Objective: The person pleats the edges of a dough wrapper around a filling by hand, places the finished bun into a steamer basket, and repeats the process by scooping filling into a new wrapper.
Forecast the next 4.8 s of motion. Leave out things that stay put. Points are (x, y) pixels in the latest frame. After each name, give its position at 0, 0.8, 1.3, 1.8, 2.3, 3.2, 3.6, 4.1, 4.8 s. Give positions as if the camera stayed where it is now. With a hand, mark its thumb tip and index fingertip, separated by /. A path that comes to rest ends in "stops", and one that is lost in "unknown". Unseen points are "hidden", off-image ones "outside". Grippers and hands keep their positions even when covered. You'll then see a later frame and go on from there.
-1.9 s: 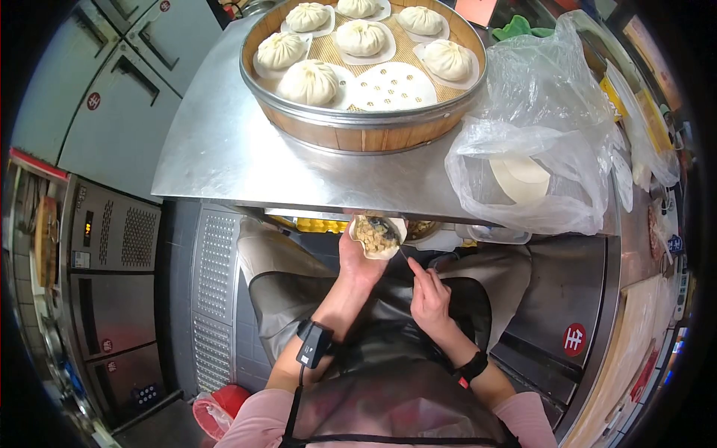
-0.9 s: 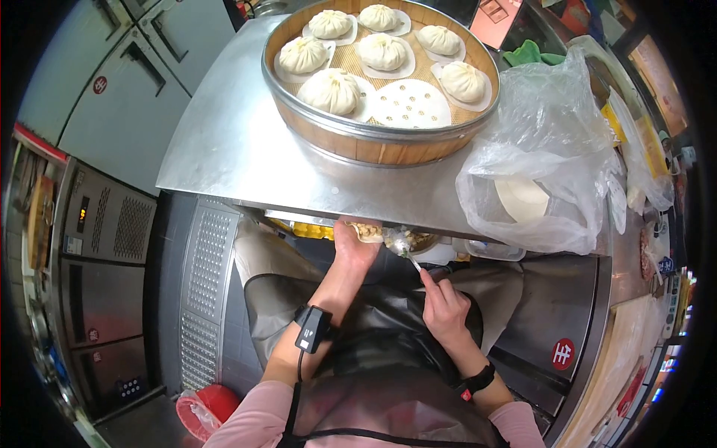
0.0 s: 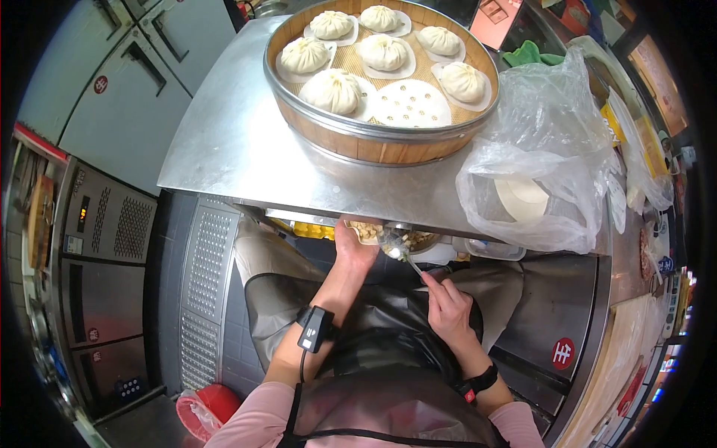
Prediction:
filled dough wrapper / pleated bun: (364, 232) (378, 237) (374, 236) (376, 237) (397, 273) (404, 300) (412, 302) (415, 310) (418, 310)
metal spoon: (408, 258) (402, 249) (421, 253) (431, 237) (438, 256) stops
left hand: (349, 209)/(364, 195) (358, 212)/(378, 200) (357, 210)/(374, 197) (356, 212)/(376, 202) (381, 246)/(410, 247) (411, 289)/(414, 282) (419, 289)/(422, 286) (420, 295)/(426, 290) (424, 304)/(432, 291)
right hand: (435, 289)/(429, 273) (418, 277)/(415, 258) (436, 280)/(434, 262) (437, 258)/(436, 242) (411, 272)/(415, 270) (424, 290)/(430, 288) (431, 293)/(437, 290) (432, 301)/(438, 295) (440, 304)/(446, 303)

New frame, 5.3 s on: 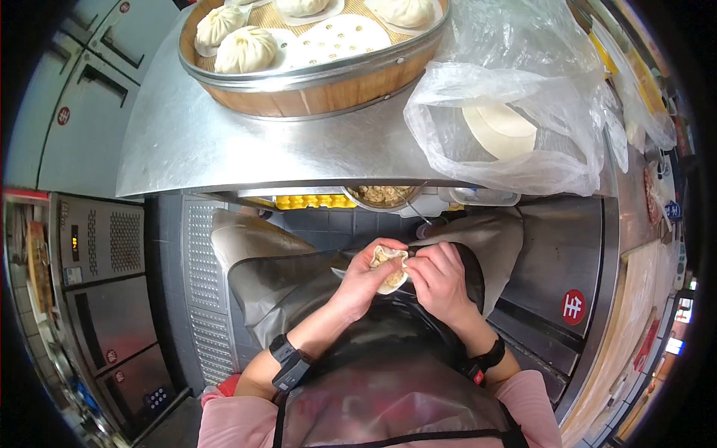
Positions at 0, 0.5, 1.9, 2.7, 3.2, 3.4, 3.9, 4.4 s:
filled dough wrapper / pleated bun: (390, 270) (389, 272) (396, 271) (386, 261) (389, 268) (395, 256) stops
left hand: (400, 257)/(402, 247) (398, 263)/(406, 254) (404, 262)/(413, 251) (395, 253)/(403, 240) (395, 262)/(408, 250) (395, 256)/(407, 241) (392, 244)/(404, 236) (401, 253)/(406, 244)

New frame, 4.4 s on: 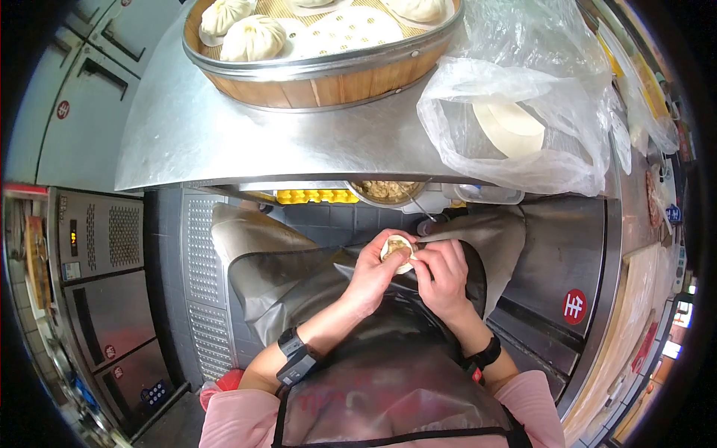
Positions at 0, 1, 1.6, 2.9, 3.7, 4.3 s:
left hand: (408, 249)/(413, 240) (407, 252)/(415, 232) (404, 252)/(414, 244) (409, 258)/(424, 244) (390, 237)/(415, 234) (392, 237)/(405, 239)

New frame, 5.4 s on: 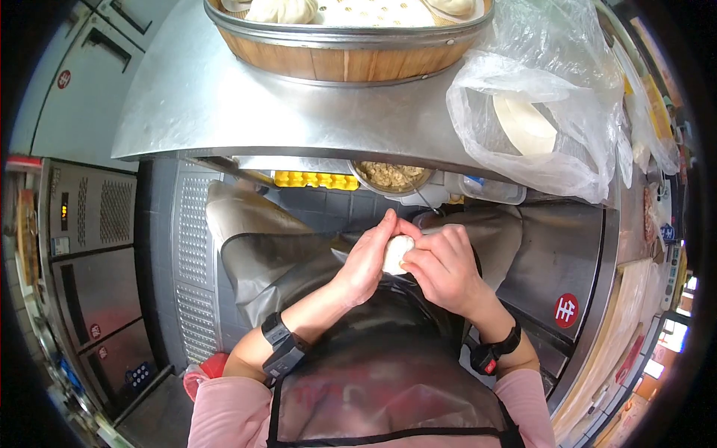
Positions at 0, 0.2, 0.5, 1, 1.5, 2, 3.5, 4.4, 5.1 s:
filled dough wrapper / pleated bun: (398, 254) (396, 261) (394, 275) (388, 278) (390, 251) (386, 246) (492, 170) (371, 14) (381, 12)
left hand: (387, 210)/(418, 238) (392, 214)/(418, 246) (405, 224)/(417, 267) (413, 226)/(423, 264) (368, 207)/(403, 234) (355, 206)/(397, 233) (325, 201)/(347, 211) (304, 194)/(329, 202) (417, 229)/(423, 230)
right hand: (413, 266)/(414, 258) (413, 273)/(410, 265) (412, 290)/(412, 281) (407, 290)/(404, 284) (404, 267)/(409, 261) (406, 262)/(418, 251) (538, 111)/(480, 121) (339, 10)/outside (538, 137)/(546, 132)

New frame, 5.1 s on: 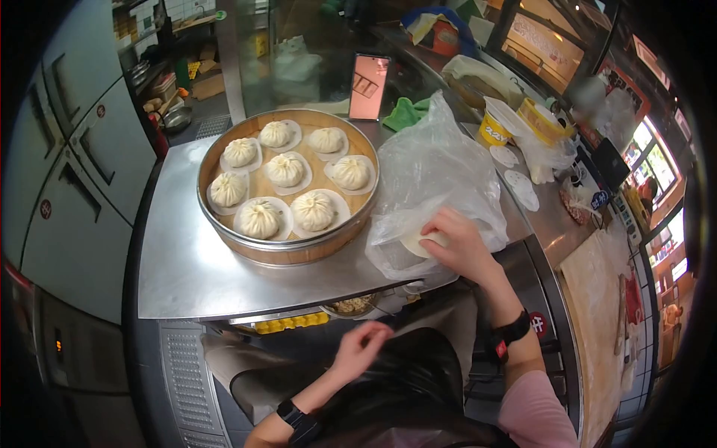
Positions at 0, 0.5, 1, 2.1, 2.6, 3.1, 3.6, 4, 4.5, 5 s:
metal spoon: (381, 310) (381, 310) (381, 310) (381, 310) (381, 310) (381, 310) (381, 310) (372, 303) (358, 310) (377, 293)
round dough wrapper: (420, 243) (420, 243) (425, 227) (441, 301) (400, 351) (386, 348) (386, 346) (339, 356) (315, 349) (329, 329)
left hand: (380, 330)/(384, 330) (428, 316)/(433, 315) (416, 302)/(427, 306) (373, 294)/(421, 282) (376, 324)/(403, 315) (398, 347)/(381, 328) (369, 346)/(373, 340) (319, 339)/(331, 322) (298, 340)/(309, 324) (311, 319)/(325, 307)
right hand: (429, 244)/(432, 238) (429, 221)/(432, 218) (429, 201)/(432, 193) (451, 257)/(453, 257) (433, 323)/(397, 327) (406, 331)/(387, 331) (403, 321)/(386, 325) (373, 313)/(369, 299) (376, 316)/(364, 307) (384, 297)/(377, 289)

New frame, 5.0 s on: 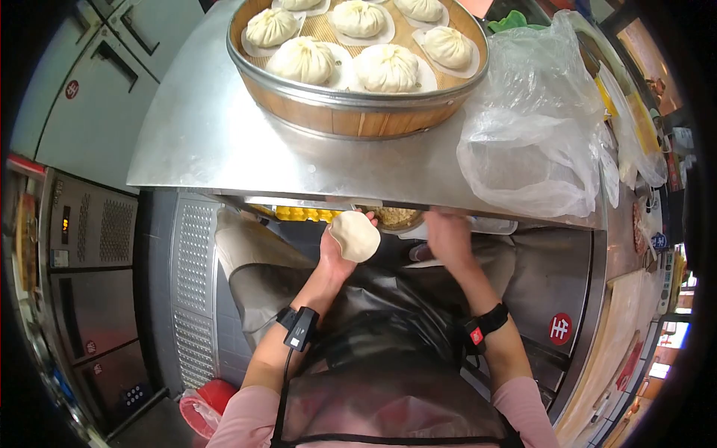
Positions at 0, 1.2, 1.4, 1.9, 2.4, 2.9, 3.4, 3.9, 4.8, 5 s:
metal spoon: (423, 213) (392, 222) (397, 225) (407, 216) (387, 227) (379, 226) (380, 234) (410, 218) (393, 223) (404, 219)
round dough wrapper: (354, 236) (355, 237) (351, 234) (366, 215) (363, 217) (362, 218) (359, 218) (357, 235) (353, 227) (354, 224)
left hand: (338, 218)/(359, 210) (337, 219)/(355, 212) (332, 219)/(352, 210) (343, 188)/(360, 175) (340, 193)/(360, 183) (338, 198)/(357, 185) (335, 198)/(352, 187) (342, 218)/(356, 214) (336, 209)/(355, 203) (333, 203)/(354, 198)
right hand: (430, 221)/(425, 208) (405, 228)/(395, 224) (405, 228)/(396, 223) (415, 235)/(409, 220) (413, 251)/(403, 233) (402, 257)/(394, 240) (401, 256)/(392, 242) (432, 229)/(420, 220) (411, 232)/(400, 227) (415, 227)/(405, 222)

